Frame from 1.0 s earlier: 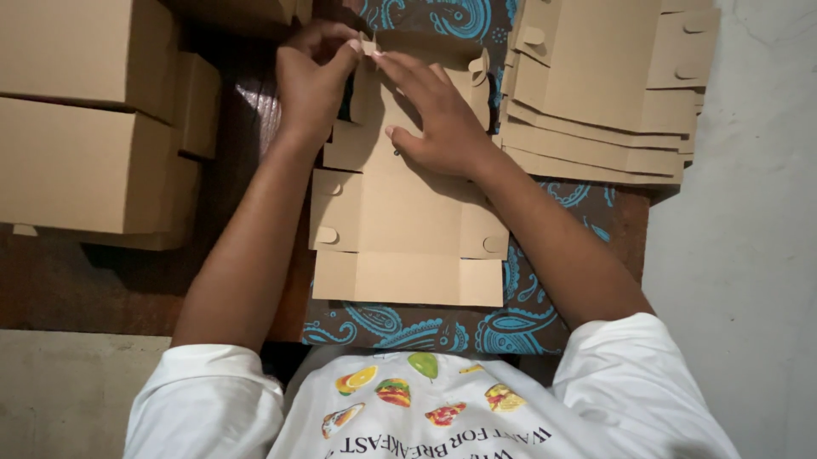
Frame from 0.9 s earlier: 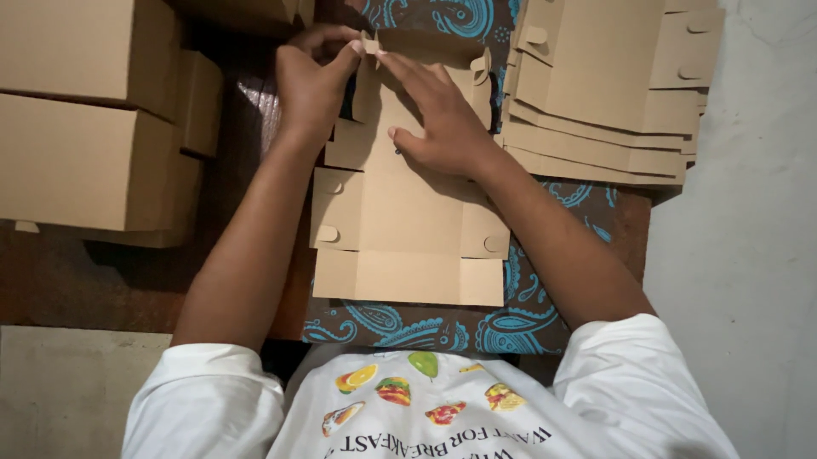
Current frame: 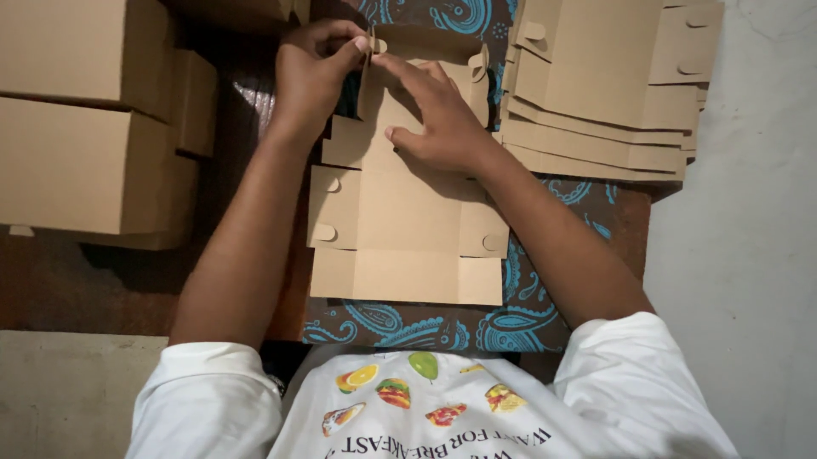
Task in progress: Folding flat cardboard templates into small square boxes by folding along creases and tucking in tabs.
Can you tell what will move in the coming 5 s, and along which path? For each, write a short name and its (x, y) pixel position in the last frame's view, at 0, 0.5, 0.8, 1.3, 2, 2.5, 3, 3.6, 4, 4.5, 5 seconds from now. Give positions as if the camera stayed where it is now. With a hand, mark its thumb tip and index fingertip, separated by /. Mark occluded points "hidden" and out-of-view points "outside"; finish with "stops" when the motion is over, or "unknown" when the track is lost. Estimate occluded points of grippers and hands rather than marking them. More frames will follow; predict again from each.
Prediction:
brown cardboard box template: (411, 171) (411, 170) (412, 171) (410, 170) (409, 168) (412, 168) (418, 170) (406, 159) (410, 157) (411, 152) (410, 149)
left hand: (365, 41)/(367, 44) (366, 41)/(363, 40) (366, 42)/(364, 45) (363, 42)/(371, 38) (373, 50)/(373, 38) (386, 77)/(379, 36) (450, 241)/(462, 190) (465, 201)/(459, 108) (459, 145)/(474, 92) (449, 116)/(453, 68) (442, 104)/(437, 93)
right hand: (391, 134)/(374, 56) (397, 111)/(379, 57) (399, 119)/(372, 54) (398, 127)/(371, 52) (390, 120)/(371, 49) (443, 73)/(421, 46) (493, 152)/(497, 123) (480, 154)/(485, 146) (478, 161)/(481, 154) (485, 155)/(483, 154) (480, 152)/(480, 150)

